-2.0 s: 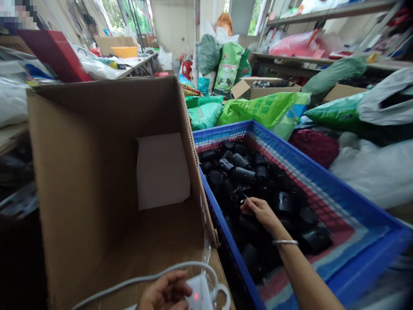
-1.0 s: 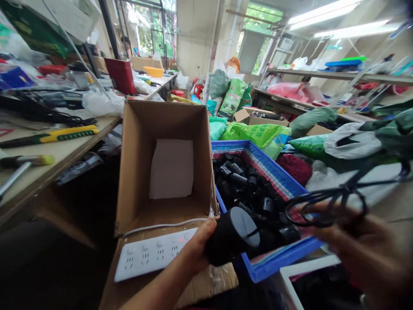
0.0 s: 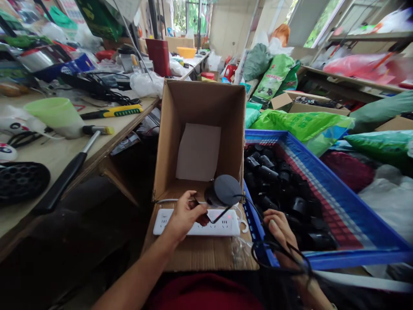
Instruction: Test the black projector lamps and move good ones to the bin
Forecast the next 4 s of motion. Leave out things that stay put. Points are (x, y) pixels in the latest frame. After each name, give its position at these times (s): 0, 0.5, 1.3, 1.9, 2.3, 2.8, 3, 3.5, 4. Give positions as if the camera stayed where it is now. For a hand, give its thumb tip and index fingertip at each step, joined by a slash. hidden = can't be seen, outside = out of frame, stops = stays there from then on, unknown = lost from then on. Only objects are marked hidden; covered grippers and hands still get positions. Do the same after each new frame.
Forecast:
black projector lamp with cord: (223, 191) (206, 187) (202, 193) (203, 194) (210, 192) (205, 192) (207, 194) (203, 190) (224, 205)
left hand: (210, 205)/(200, 196) (192, 202)/(184, 193) (187, 204)/(180, 195) (190, 203)/(183, 193) (193, 196)/(187, 186) (187, 197)/(181, 185) (189, 199)/(184, 188) (195, 204)/(192, 193) (212, 227)/(216, 210)
right hand: (266, 221)/(263, 226) (232, 220)/(230, 218) (230, 222)/(223, 224) (225, 222)/(221, 228) (225, 223)/(221, 222) (223, 222)/(223, 218) (223, 222)/(221, 219) (233, 213)/(229, 210) (236, 224)/(237, 199)

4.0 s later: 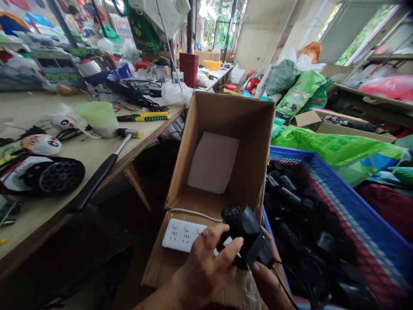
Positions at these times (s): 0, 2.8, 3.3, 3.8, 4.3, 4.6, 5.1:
black projector lamp with cord: (246, 232) (285, 296) outside outside outside outside outside
hammer with yellow tip and black grip: (105, 168) outside outside outside outside outside outside
left hand: (231, 258)/(240, 240) (285, 293)/(291, 263) outside outside outside outside outside
right hand: (260, 260)/(260, 227) (401, 309)/(376, 277) outside outside outside outside outside

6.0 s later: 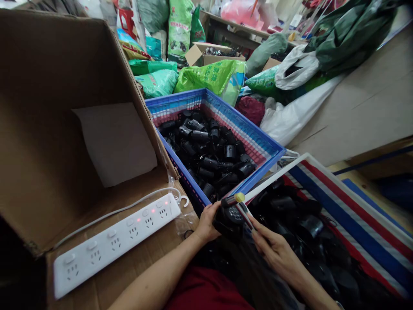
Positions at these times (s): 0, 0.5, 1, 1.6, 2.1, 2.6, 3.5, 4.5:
hammer with yellow tip and black grip: (253, 229) (255, 229) (257, 228) (287, 239) (290, 248) (286, 251) (300, 243) (279, 224)
left hand: (227, 229)/(227, 203) (229, 231)/(226, 203) (230, 231)/(227, 204) (230, 231)/(228, 205) (232, 231)/(230, 206) (231, 231)/(229, 206) (230, 230)/(226, 203) (235, 236)/(232, 214)
right hand: (254, 231)/(246, 213) (255, 230)/(248, 213) (257, 230)/(249, 212) (291, 247)/(279, 224) (294, 257)/(280, 233) (292, 258)/(279, 234) (295, 250)/(289, 224) (253, 234)/(261, 211)

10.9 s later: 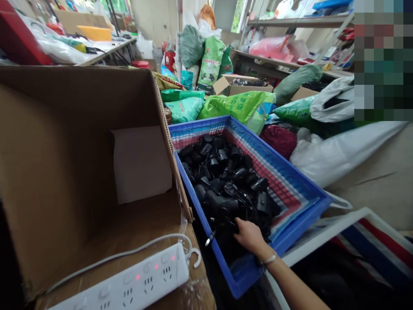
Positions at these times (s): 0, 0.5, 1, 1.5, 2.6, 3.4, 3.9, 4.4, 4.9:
black projector lamp with cord: (221, 205) (215, 209) (216, 202) (221, 257) (191, 303) (165, 239) (150, 293) (141, 303) (158, 301)
right hand: (239, 236)/(235, 227) (218, 207)/(222, 200) (214, 217)/(221, 194) (230, 279)/(224, 242) outside/(210, 277) (268, 240)/(265, 229) (270, 251)/(267, 238) (267, 232)/(265, 222) (216, 240)/(217, 240)

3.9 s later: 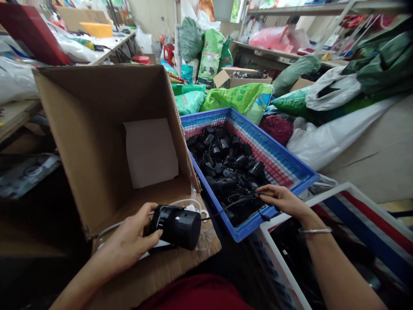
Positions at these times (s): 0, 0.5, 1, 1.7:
black projector lamp with cord: (177, 226) (170, 236) (180, 239) (139, 214)
left hand: (161, 230)/(164, 215) (154, 233)/(153, 218) (150, 246)/(154, 229) (121, 237)/(123, 215)
right hand: (262, 202)/(260, 197) (261, 196)/(260, 190) (221, 206)/(221, 206) (184, 215)/(184, 215)

